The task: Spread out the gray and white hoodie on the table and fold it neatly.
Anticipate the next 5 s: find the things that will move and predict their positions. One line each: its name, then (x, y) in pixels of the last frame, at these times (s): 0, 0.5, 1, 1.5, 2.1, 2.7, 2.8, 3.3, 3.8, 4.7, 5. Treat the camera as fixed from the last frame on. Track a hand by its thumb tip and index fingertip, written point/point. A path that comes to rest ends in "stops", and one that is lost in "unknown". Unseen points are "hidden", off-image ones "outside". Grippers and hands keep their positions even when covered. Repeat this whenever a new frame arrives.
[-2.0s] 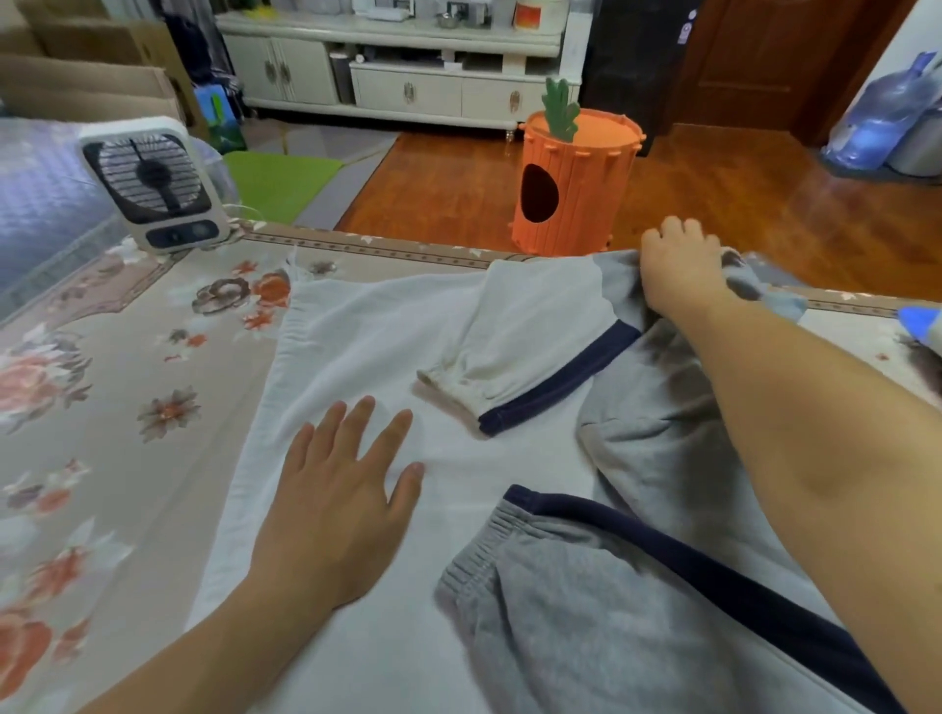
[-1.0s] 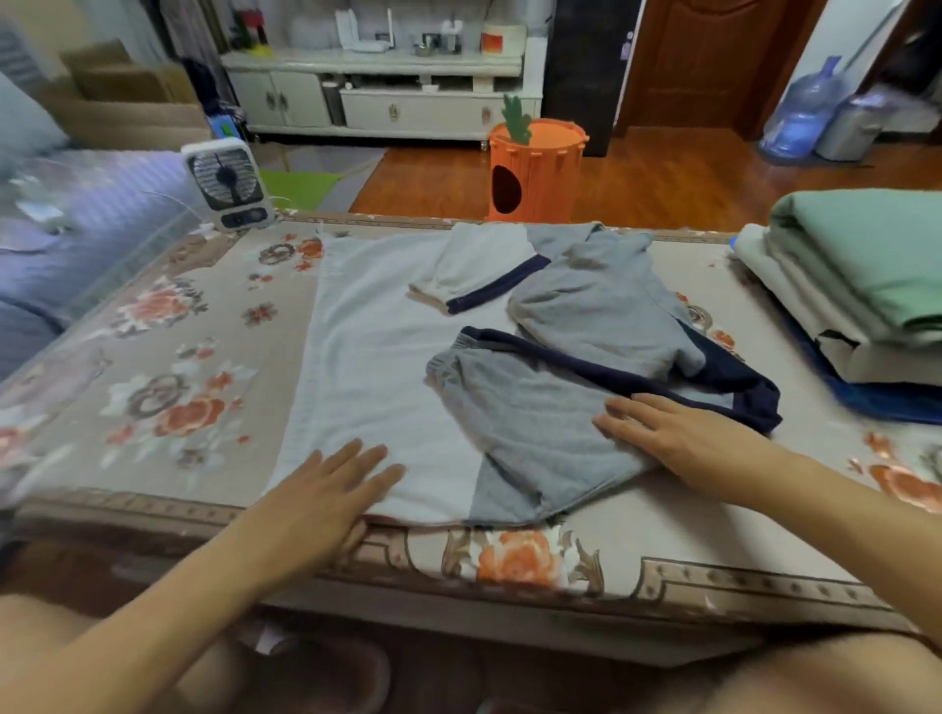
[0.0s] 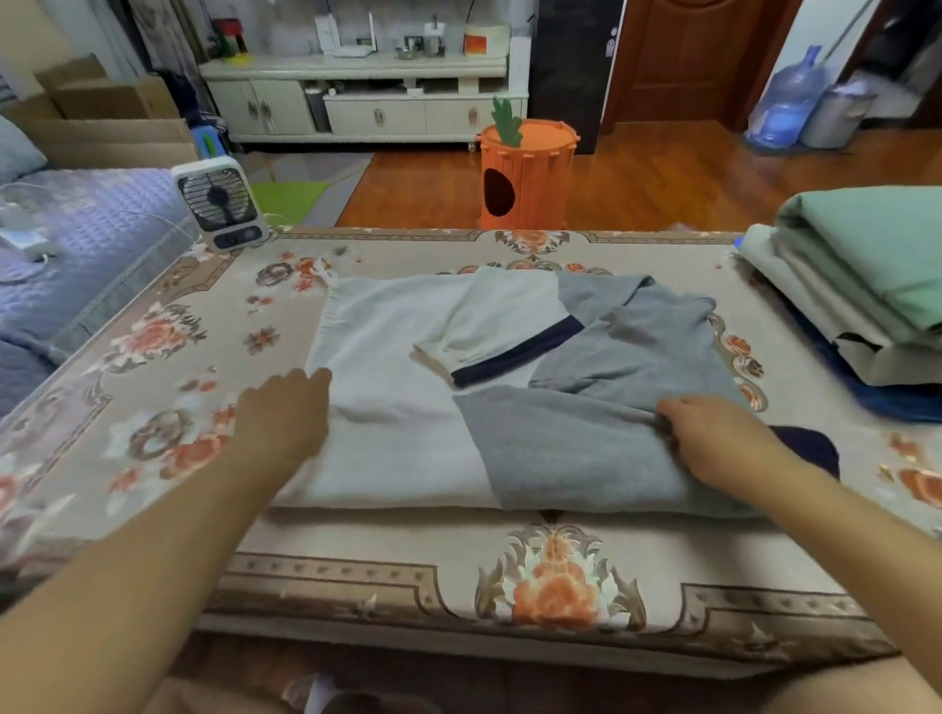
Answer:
gray and white hoodie: (515, 390) (518, 396) (511, 389) (519, 389) (515, 386) (512, 387) (512, 388) (515, 390) (515, 390) (512, 430) (514, 428)
left hand: (310, 409)/(321, 388) (283, 435)/(283, 421) (317, 388)/(351, 324) (361, 398)/(348, 397) (374, 380)/(363, 400) (381, 397)/(371, 409) (378, 394)/(373, 375) (426, 413)/(417, 366) (534, 478)/(530, 419) (386, 554)/(448, 488) (501, 467)/(498, 426)
right hand: (680, 427)/(665, 427) (506, 429)/(499, 403) (510, 430)/(503, 406) (511, 430)/(503, 405) (510, 429)/(503, 406) (508, 429)/(503, 406) (508, 429)/(502, 402) (653, 403)/(671, 373) (654, 456)/(668, 417) (669, 561)/(606, 486) (551, 436)/(553, 389)

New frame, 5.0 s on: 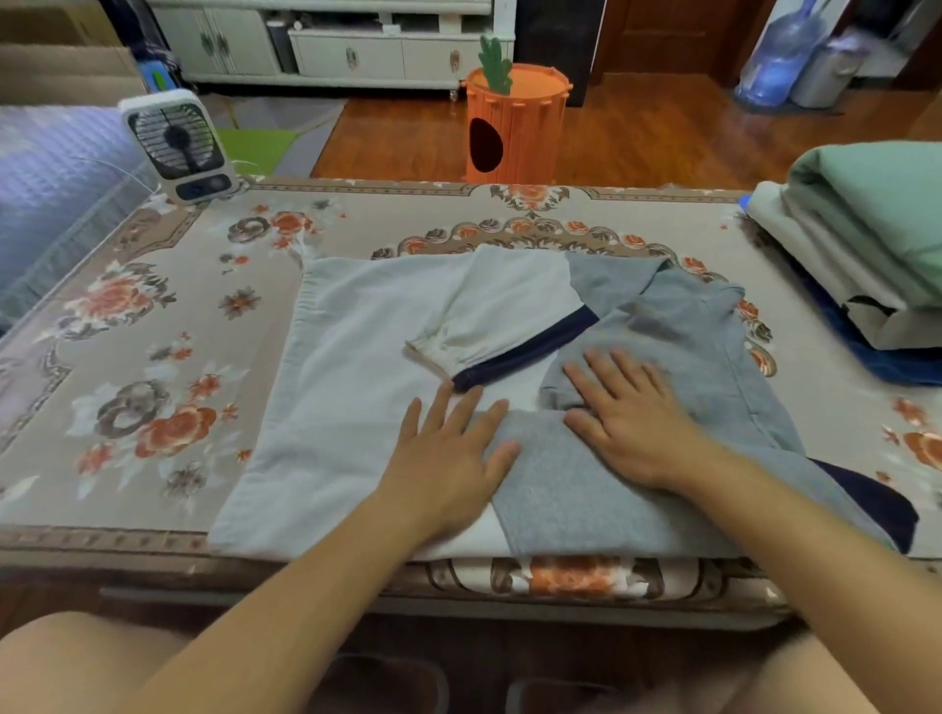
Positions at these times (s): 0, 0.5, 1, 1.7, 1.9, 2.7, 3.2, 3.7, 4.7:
gray and white hoodie: (523, 397) (523, 397) (503, 391) (502, 384) (497, 382) (516, 395) (516, 389) (526, 433) (527, 449)
left hand: (515, 439)/(508, 395) (450, 342)/(434, 329) (310, 241)/(310, 237) (335, 321)/(353, 281) (309, 292)/(344, 272) (348, 297)/(332, 291) (329, 314)/(304, 304) (284, 396)/(287, 381) (545, 426)/(549, 373)
right hand: (568, 406)/(566, 356) (483, 329)/(476, 315) (446, 314)/(438, 286) (448, 314)/(440, 286) (448, 313)/(440, 286) (596, 272)/(596, 254) (655, 278)/(663, 268) (730, 408)/(704, 391) (759, 332)/(782, 317)

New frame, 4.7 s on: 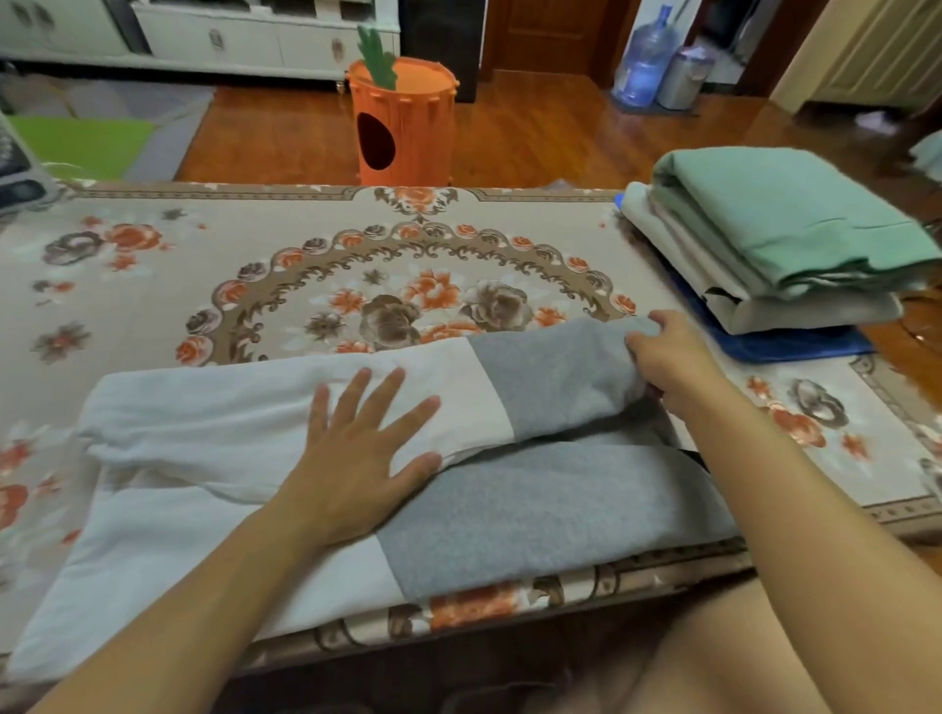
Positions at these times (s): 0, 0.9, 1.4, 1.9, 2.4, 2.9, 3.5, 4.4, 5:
gray and white hoodie: (419, 478) (427, 479) (427, 479) (420, 475) (411, 474) (410, 474) (425, 479) (335, 475) (508, 466)
left hand: (435, 453)/(437, 392) (516, 366)/(492, 374) (457, 395)/(458, 364) (114, 411)/(111, 445) (261, 446)/(245, 395) (110, 420)/(63, 461) (144, 458)/(104, 482) (133, 252)/(119, 263) (596, 340)/(573, 298)
right hand: (633, 330)/(651, 313) (559, 360)/(580, 325) (491, 358)/(492, 334) (348, 469)/(338, 414) (345, 497)/(329, 432) (384, 422)/(391, 366) (390, 420)/(392, 369) (410, 530)/(378, 434) (582, 532)/(559, 444)

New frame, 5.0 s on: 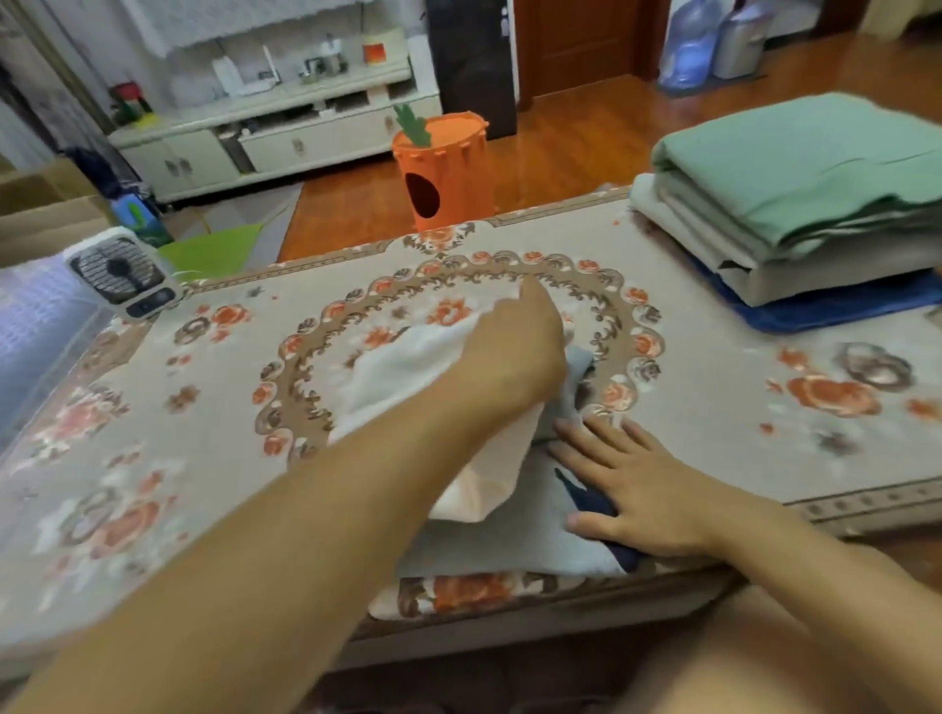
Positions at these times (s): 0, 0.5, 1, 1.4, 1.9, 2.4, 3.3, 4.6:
gray and white hoodie: (478, 456) (477, 447) (466, 451) (458, 448) (454, 447) (458, 450) (462, 455) (462, 415)
left hand: (548, 334)/(524, 300) (462, 450)/(455, 404) (475, 429)/(496, 423) (525, 460)/(515, 390) (544, 501)/(536, 406) (484, 440)/(474, 404) (588, 531)/(567, 429) (453, 442)/(433, 452)
right hand: (562, 516)/(544, 437) (639, 400)/(631, 413) (580, 460)/(575, 465) (570, 440)/(583, 444) (604, 397)/(606, 398) (566, 424)/(550, 394) (521, 374)/(566, 358) (464, 377)/(475, 330)

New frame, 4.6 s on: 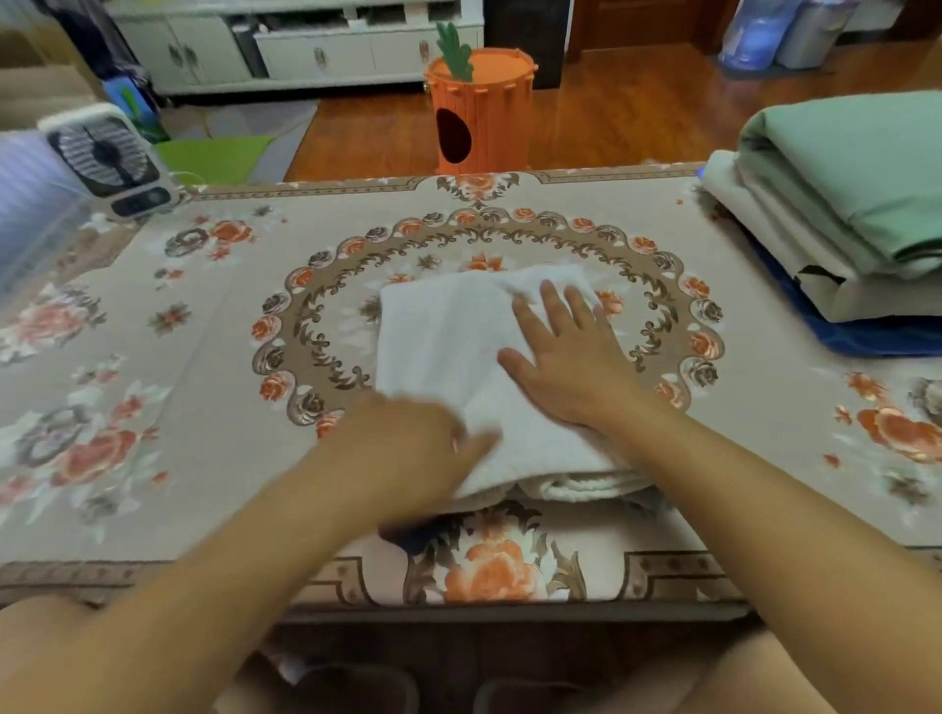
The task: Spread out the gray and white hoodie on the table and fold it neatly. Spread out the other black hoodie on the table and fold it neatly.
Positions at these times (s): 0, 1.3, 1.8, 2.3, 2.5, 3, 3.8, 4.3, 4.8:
gray and white hoodie: (493, 390) (512, 401) outside outside outside outside stops
left hand: (498, 427)/(464, 430) (460, 462)/(478, 466) (801, 52)/(847, 33) outside/(929, 183) outside (911, 133)/(893, 95) (271, 286)/(286, 299) outside outside
right hand: (505, 349)/(521, 297) (602, 440)/(596, 416) outside outside outside (913, 104)/(939, 81) (398, 180)/(391, 177) outside outside

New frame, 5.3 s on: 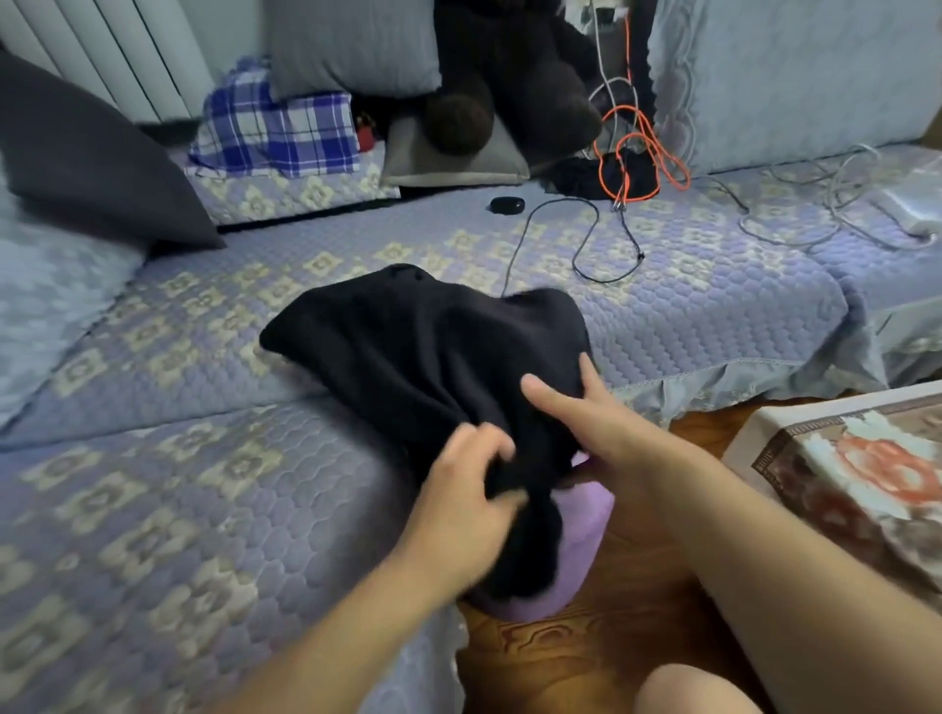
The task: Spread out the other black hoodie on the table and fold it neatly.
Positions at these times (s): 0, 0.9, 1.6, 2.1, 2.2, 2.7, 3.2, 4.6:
black hoodie: (449, 375) outside hidden hidden hidden hidden hidden hidden
left hand: (514, 485)/(514, 458) (732, 22)/outside unknown
right hand: (513, 396)/(560, 351) outside unknown

